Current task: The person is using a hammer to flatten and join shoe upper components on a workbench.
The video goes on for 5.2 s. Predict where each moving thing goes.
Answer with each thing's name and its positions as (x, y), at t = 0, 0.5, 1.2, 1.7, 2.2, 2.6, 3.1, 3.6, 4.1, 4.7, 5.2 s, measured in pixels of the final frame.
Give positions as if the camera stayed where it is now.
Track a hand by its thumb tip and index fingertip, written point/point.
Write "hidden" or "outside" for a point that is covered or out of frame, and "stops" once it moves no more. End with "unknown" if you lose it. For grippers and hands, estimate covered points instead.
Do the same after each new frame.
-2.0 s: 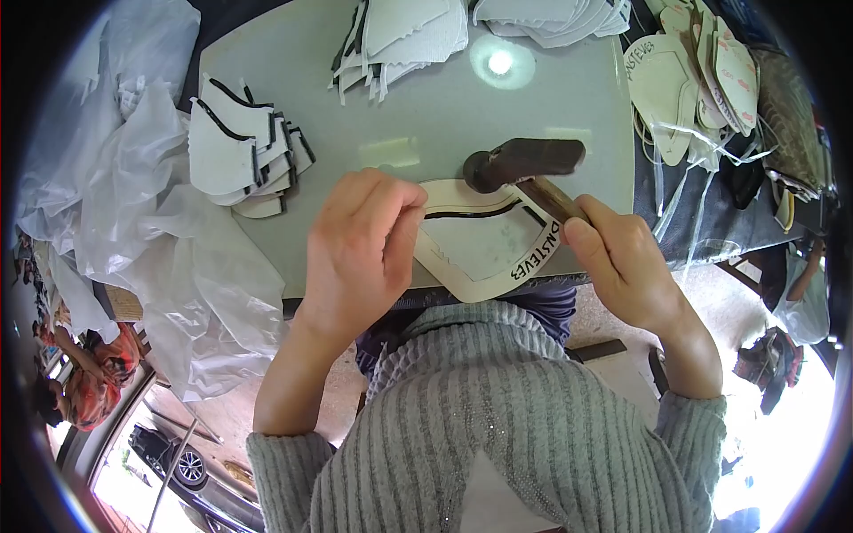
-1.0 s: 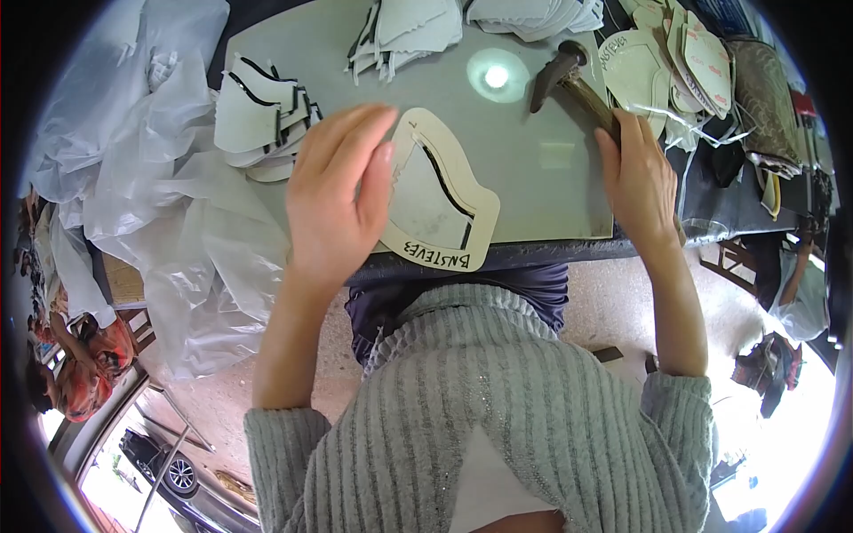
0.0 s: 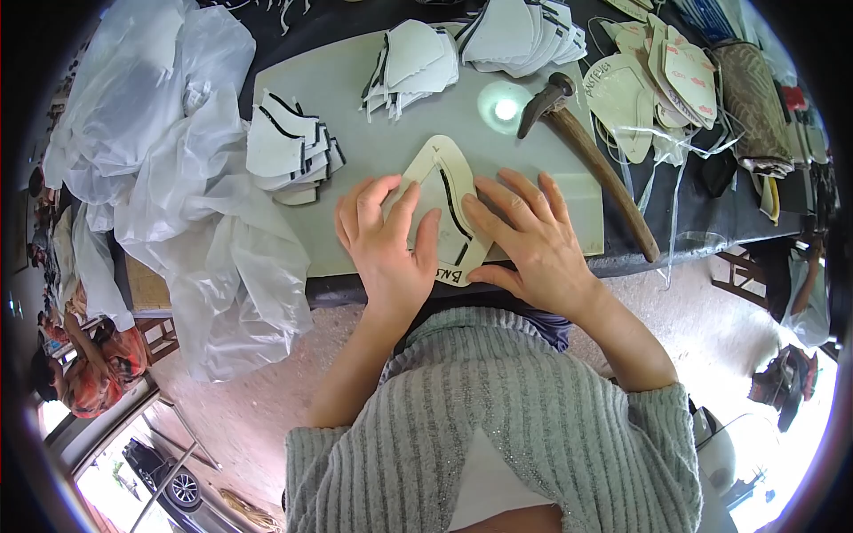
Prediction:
wooden-handled hammer: (584, 147) (587, 120) (495, 178) (496, 169) (504, 159) (559, 114) (505, 149) (509, 146) (558, 147) (518, 145) (526, 172)
white shoe upper piece with black trim: (432, 220) (436, 218) (435, 219) (434, 218) (436, 215) (439, 217) (356, 170) (280, 147) (277, 140) stops
white shoe upper piece with black trim: (418, 53) (418, 53) (418, 53) (418, 53) (418, 53) (418, 53) (418, 53) (418, 53) (420, 58) (449, 152) (427, 202)
left hand: (433, 213)/(416, 189) (435, 211)/(418, 185) (433, 207)/(419, 182) (432, 205)/(421, 181) (434, 205)/(422, 179) (436, 201)/(427, 187) (319, 159)/(299, 152) (258, 125)/(228, 92) (391, 60)/(388, 53) (418, 148)/(417, 148) (414, 209)/(382, 229)
right hand: (477, 275)/(473, 200) (581, 134)/(582, 108) (487, 191)/(515, 181) (489, 189)/(517, 177) (499, 185)/(524, 173) (548, 123)/(568, 123) (479, 194)/(511, 128) (485, 180)/(510, 124) (522, 151)/(533, 132) (474, 163)/(486, 130) (502, 200)/(512, 188)

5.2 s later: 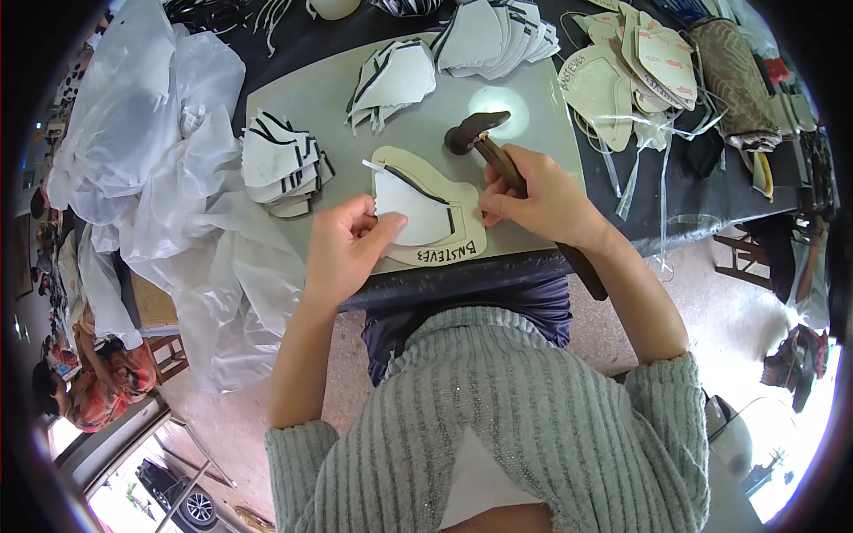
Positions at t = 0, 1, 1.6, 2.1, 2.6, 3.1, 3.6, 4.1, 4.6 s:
wooden-handled hammer: (507, 169) (477, 176) (470, 177) (461, 193) (460, 192) (518, 151) (493, 173) (503, 175) (499, 158)
white shoe upper piece with black trim: (413, 207) (427, 213) (430, 219) (428, 222) (428, 221) (425, 218) (430, 220) stops
left hand: (401, 214)/(373, 235) (411, 224)/(386, 236) (416, 230)/(393, 242) (398, 224)/(383, 226) (405, 226)/(385, 227) (434, 237)/(393, 236) (421, 205)/(414, 186) (435, 219)/(441, 206) (441, 236)/(445, 210)
right hand: (485, 198)/(495, 186) (478, 210)/(489, 185) (464, 224)/(484, 192) (457, 229)/(480, 190) (457, 227)/(481, 188) (486, 174)/(498, 181) (478, 187)/(467, 181) (488, 191)/(473, 179) (483, 166)/(480, 176)

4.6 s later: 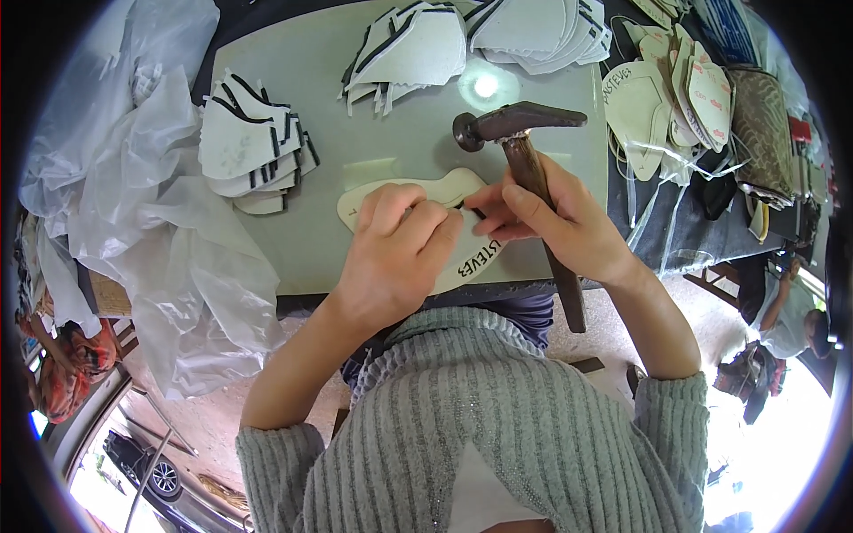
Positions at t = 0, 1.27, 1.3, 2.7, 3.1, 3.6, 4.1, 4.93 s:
wooden-handled hammer: (528, 173) (524, 213) (524, 213) (525, 210) (524, 223) (523, 205) (509, 216) (494, 224)
cream template marked BNSTEVE3: (429, 229) (429, 229) (429, 229) (439, 233) (437, 234) (448, 221) stops
white shoe upper piece with black trim: (435, 233) (440, 239) (440, 238) (441, 237) (441, 239) (451, 227) stops
left hand: (442, 249)/(451, 220) (422, 244)/(437, 222) (423, 245)/(438, 224) (413, 236)/(431, 219) (415, 235)/(430, 219) (416, 238)/(427, 213) (415, 239)/(426, 214) (400, 241)/(409, 219)
right hand: (509, 181)/(500, 188) (512, 226)/(551, 219) (512, 226)/(551, 219) (514, 226)/(554, 218) (498, 234)/(539, 224) (504, 219)/(542, 216) (487, 234)/(531, 225) (476, 243)/(519, 233)

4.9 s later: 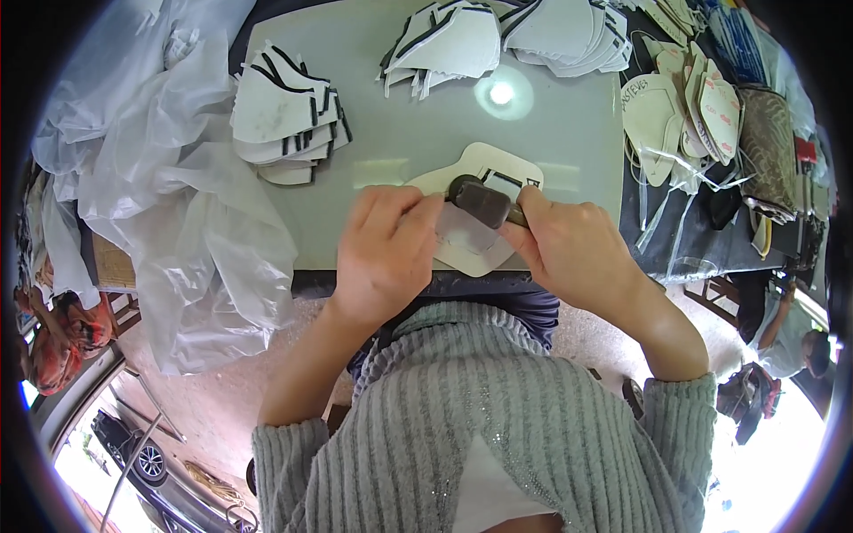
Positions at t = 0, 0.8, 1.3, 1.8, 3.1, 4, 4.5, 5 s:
wooden-handled hammer: (516, 215) (508, 217) (521, 205) (490, 212) (518, 185) (557, 177) (562, 155) (564, 152)
cream template marked BNSTEVE3: (469, 209) (468, 211) (465, 211) (465, 209) (447, 227) (461, 196) stops
white shoe upper piece with black trim: (469, 216) (467, 218) (464, 219) (465, 217) (445, 230) (465, 235) (266, 96) (272, 103)
left hand: (423, 225)/(435, 203) (415, 229)/(426, 208) (405, 235)/(419, 213) (407, 235)/(414, 217) (417, 179)/(443, 144) (460, 242)/(452, 228) (253, 78)/(213, 52) (438, 60)/(417, 47)
right hand: (498, 231)/(538, 225) (489, 235)/(531, 231) (489, 225)/(529, 221) (477, 229)/(518, 223) (511, 191)/(513, 228) (556, 162)/(534, 201) (561, 141)/(537, 177) (557, 134)/(539, 169)

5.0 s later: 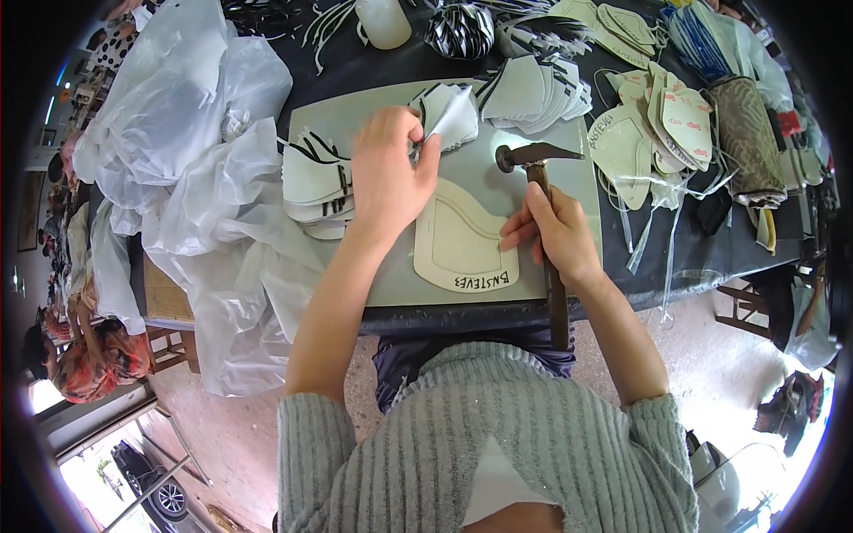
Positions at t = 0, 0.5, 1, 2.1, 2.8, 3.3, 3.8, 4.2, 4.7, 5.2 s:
wooden-handled hammer: (541, 195) (537, 192) (536, 191) (534, 191) (528, 206) (529, 208) (528, 208) (518, 219) (512, 220) (528, 212)
cream template marked BNSTEVE3: (462, 239) (462, 239) (462, 239) (462, 239) (464, 245) (467, 246) (467, 245) (467, 245) (466, 243) (466, 263)
white shoe upper piece with black trim: (448, 116) (459, 238) (459, 240) (459, 241) (458, 243) (460, 241) (460, 241) (462, 239) (463, 240) (468, 267)
left hand: (432, 136)/(415, 128) (450, 234)/(454, 186) (452, 233)/(449, 192) (451, 237)/(448, 197) (451, 240)/(448, 200) (449, 237)/(449, 199) (450, 238)/(449, 200) (448, 239)/(449, 200) (450, 237)/(440, 194) (450, 267)/(438, 232)
right hand: (532, 181)/(525, 213) (522, 180)/(516, 209) (521, 181)/(515, 209) (519, 183)/(516, 213) (506, 217)/(520, 238) (507, 216)/(518, 236) (506, 216)/(520, 237) (498, 257)/(520, 245) (500, 257)/(518, 241) (515, 239)/(527, 229)

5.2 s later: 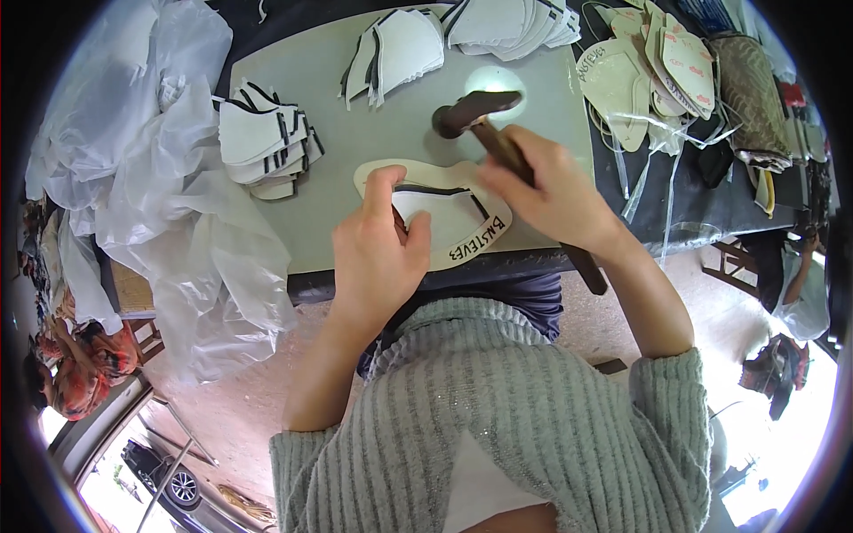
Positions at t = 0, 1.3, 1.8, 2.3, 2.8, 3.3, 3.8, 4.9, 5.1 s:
wooden-handled hammer: (507, 152) (534, 200) (521, 203) (525, 207) (527, 211) (525, 215) (517, 215) stops
cream template marked BNSTEVE3: (435, 213) (444, 221) (439, 220) (442, 222) (441, 223) (444, 224) (444, 224) (455, 212) (454, 211)
white shoe upper piece with black trim: (437, 217) (448, 227) (444, 225) (448, 227) (446, 227) (448, 230) (448, 229) (455, 220) (455, 219)
left hand: (416, 219)/(400, 179) (447, 234)/(454, 212) (446, 231)/(452, 210) (431, 229)/(448, 212) (432, 227)/(444, 211) (421, 231)/(437, 212) (419, 230)/(432, 211) (409, 228)/(424, 208) (403, 235)/(422, 215)
right hand: (491, 184)/(506, 171) (525, 217)/(552, 212) (515, 216)/(547, 210) (513, 220)/(547, 215) (510, 225)/(540, 216) (510, 229)/(541, 219) (498, 234)/(531, 224) (497, 225)/(528, 217) (497, 226)/(528, 216)

